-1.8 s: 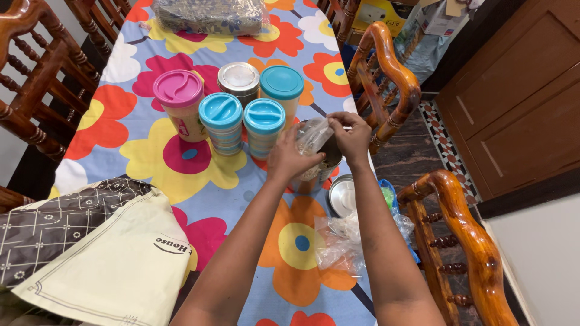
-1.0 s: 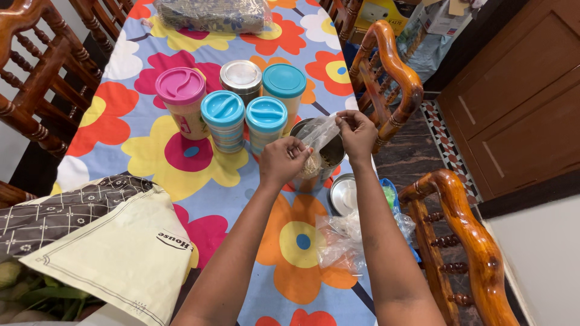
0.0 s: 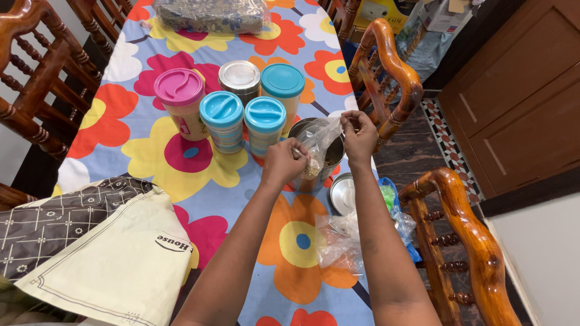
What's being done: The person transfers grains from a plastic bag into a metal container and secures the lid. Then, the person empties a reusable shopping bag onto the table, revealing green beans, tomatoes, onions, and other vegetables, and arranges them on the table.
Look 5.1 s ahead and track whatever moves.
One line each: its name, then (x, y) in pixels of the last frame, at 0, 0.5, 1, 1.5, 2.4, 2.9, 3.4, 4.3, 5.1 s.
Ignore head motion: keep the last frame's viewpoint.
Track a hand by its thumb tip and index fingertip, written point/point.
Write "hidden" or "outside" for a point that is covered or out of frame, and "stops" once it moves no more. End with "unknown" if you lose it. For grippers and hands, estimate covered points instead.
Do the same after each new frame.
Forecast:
clear plastic grain bag: (318, 145) (316, 143) (315, 140) (320, 138) (323, 125) (319, 121) (325, 118) (266, 134) (208, 175)
left hand: (310, 157)/(303, 154) (311, 155)/(305, 153) (305, 136)/(293, 134) (308, 143)/(303, 133) (305, 160)/(290, 128) (298, 156)/(286, 128) (296, 156)/(285, 129) (236, 146)/(226, 124) (192, 189)/(152, 170)
right hand: (342, 117)/(343, 116) (340, 115)/(340, 114) (312, 156)/(329, 143) (330, 128)/(332, 130) (307, 143)/(327, 121) (330, 125)/(330, 120) (329, 127)/(335, 117) (255, 175)/(246, 135) (245, 206)/(236, 187)

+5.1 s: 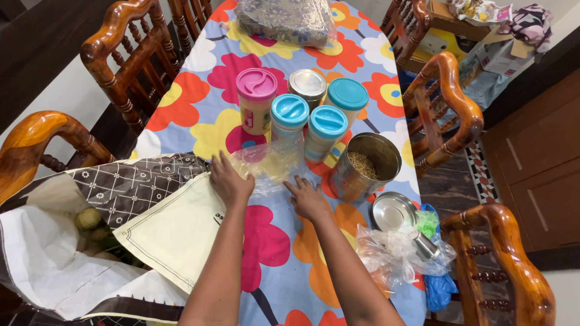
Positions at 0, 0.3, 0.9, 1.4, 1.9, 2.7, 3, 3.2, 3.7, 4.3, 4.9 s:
round steel lid: (394, 214) (394, 214) (394, 214) (397, 209) (399, 210) (434, 169) (407, 165) (392, 162) (376, 154) (370, 152) (366, 152)
left hand: (249, 175)/(220, 152) (272, 176)/(258, 150) (337, 195)/(330, 166) (359, 218)/(358, 198) (352, 208)/(349, 194) (352, 161)/(336, 145) (349, 162)/(337, 143) (349, 163)/(337, 144) (349, 149)/(338, 150) (354, 138)/(341, 142) (347, 141)/(338, 144)
right hand: (291, 201)/(285, 181) (290, 199)/(288, 179) (354, 212)/(357, 196) (370, 217)/(372, 217) (378, 216)/(376, 219) (463, 188)/(451, 187) (435, 172)/(424, 171) (418, 168)/(408, 165) (390, 160)/(397, 161) (374, 153)/(388, 141) (365, 154)/(382, 142)

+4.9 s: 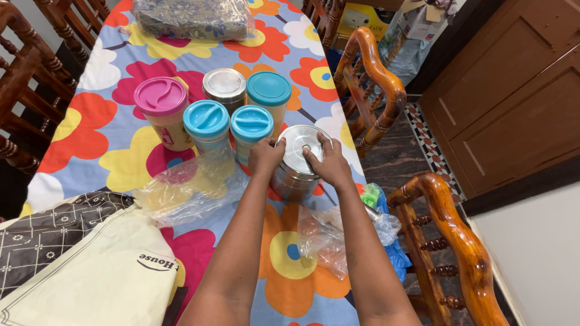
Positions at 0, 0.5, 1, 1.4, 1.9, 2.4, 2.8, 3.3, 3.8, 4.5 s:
large steel canister: (298, 169) (307, 168) (306, 169) (303, 164) (313, 134) (312, 106) stops
round steel lid: (304, 149) (310, 149) (309, 151) (308, 148) (318, 116) (318, 87) stops
striped jar with blue lid: (252, 133) (252, 133) (252, 133) (252, 133) (252, 133) (252, 129) (253, 126) (252, 112) stops
striped jar with blue lid: (208, 129) (208, 129) (208, 129) (208, 129) (208, 129) (208, 129) (208, 129) (208, 129) (208, 126) (206, 117)
cream jar with teal lid: (269, 97) (269, 97) (269, 97) (269, 97) (269, 97) (269, 97) (268, 91) (270, 77) (269, 85) (269, 85)
left hand: (284, 139)/(277, 143) (296, 128)/(285, 134) (291, 128)/(286, 137) (276, 145)/(279, 142) (288, 142)/(280, 122) (254, 147)/(258, 124) (255, 142)/(257, 120) (254, 120)/(254, 107) (216, 143)/(214, 116) (195, 134)/(205, 108)
right hand: (304, 151)/(321, 134) (328, 137)/(329, 142) (329, 139)/(326, 151) (299, 186)/(335, 141) (302, 141)/(331, 121) (299, 111)/(331, 86) (272, 111)/(275, 90) (274, 91)/(271, 85) (257, 127)/(246, 100) (245, 134)/(240, 106)

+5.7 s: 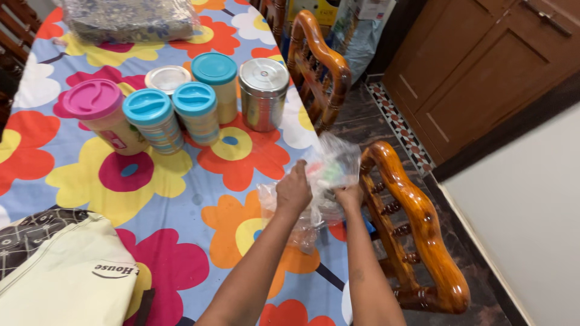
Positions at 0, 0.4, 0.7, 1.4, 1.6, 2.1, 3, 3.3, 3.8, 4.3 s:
clear plastic grain bag: (322, 177) (304, 204) (298, 213) (300, 226) (294, 243) stops
small steel cup: hidden (364, 172) (334, 201) (327, 197) (329, 202) (334, 218) stops
cream and brown shopping bag: (63, 269) (63, 269) (63, 269) (63, 269) (63, 269) (63, 269) (63, 269) (70, 274) (93, 270) (127, 253)
left hand: (303, 180)/(302, 162) (312, 205)/(319, 194) (313, 211)/(313, 199) (307, 196)/(306, 178) (294, 196)/(292, 178) (255, 195)/(250, 177) (141, 209)/(125, 190) (46, 242)/(19, 229) outside outside
right hand: (329, 180)/(343, 175) (361, 182)/(369, 180) (336, 206)/(336, 193) (322, 196)/(326, 183) (310, 193)/(314, 180) (273, 191)/(276, 177) (155, 230)/(156, 210) (69, 302)/(89, 251) (88, 279)/(91, 251) (111, 224)/(124, 216)

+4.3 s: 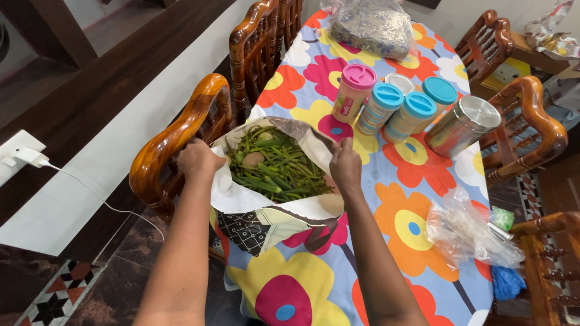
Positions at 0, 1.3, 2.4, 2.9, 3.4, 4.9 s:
cream and brown shopping bag: (274, 181) (320, 180) (314, 174) (314, 176) (315, 178) (342, 172)
left hand: (223, 161)/(201, 151) (331, 132)/(326, 135) (306, 128)/(300, 127) (318, 140)/(308, 138) (336, 149)/(319, 144) (343, 162)/(339, 163)
right hand: (333, 145)/(341, 145) (377, 158)/(387, 158) (305, 188)/(326, 151) (330, 178)/(338, 155) (334, 161)/(334, 153) (341, 186)/(357, 171)

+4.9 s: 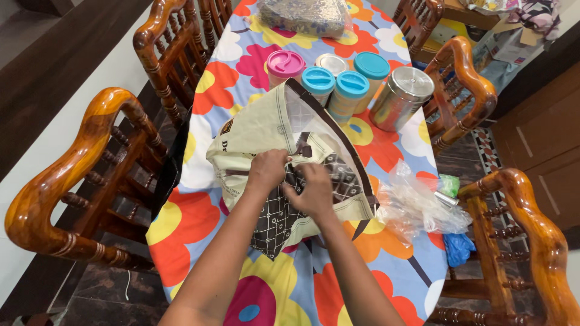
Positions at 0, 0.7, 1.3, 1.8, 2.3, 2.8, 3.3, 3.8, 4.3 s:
cream and brown shopping bag: (288, 168) (289, 168) (285, 169) (288, 168) (277, 173) (289, 175) (282, 164) stops
left hand: (288, 157)/(284, 159) (284, 162)/(275, 164) (220, 160)/(202, 145) (218, 152)/(214, 153) (217, 133)/(219, 135) (270, 120)/(264, 127) (287, 162)/(283, 138) (300, 185)/(305, 166) (307, 167)/(311, 160)
right hand: (286, 184)/(300, 165) (264, 185)/(278, 176) (264, 176)/(266, 171) (268, 176)/(273, 172) (303, 176)/(303, 173) (320, 161)/(316, 165) (317, 156)/(318, 167) (322, 157)/(326, 168) (310, 174)/(318, 162)

